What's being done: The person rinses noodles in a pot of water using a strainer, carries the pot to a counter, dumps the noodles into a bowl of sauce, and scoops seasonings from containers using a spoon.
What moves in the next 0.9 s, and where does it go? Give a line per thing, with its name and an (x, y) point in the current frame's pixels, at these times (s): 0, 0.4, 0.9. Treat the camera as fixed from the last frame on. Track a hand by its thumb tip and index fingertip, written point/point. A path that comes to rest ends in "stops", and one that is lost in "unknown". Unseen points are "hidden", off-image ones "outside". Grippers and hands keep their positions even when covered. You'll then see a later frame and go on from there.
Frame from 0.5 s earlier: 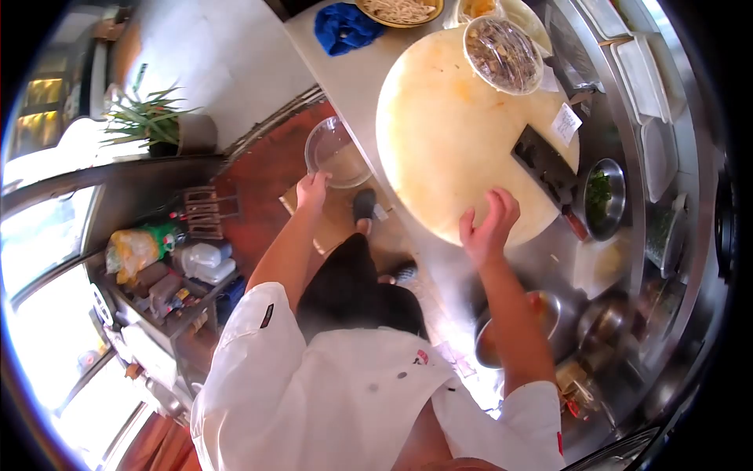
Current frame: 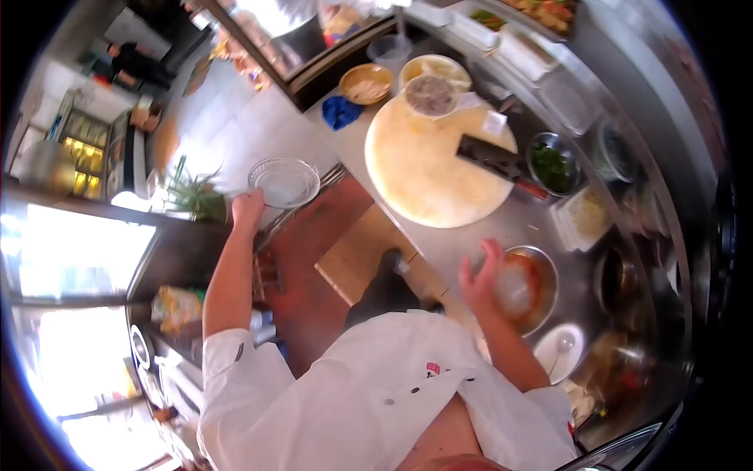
clear round plastic container: (284, 183) (380, 58) (322, 183)
left hand: (260, 189)/(263, 202) (360, 53)/(350, 57) (296, 190)/(300, 197)
right hand: (468, 260)/(484, 241) (512, 325)/(530, 320) (495, 321)/(512, 316)

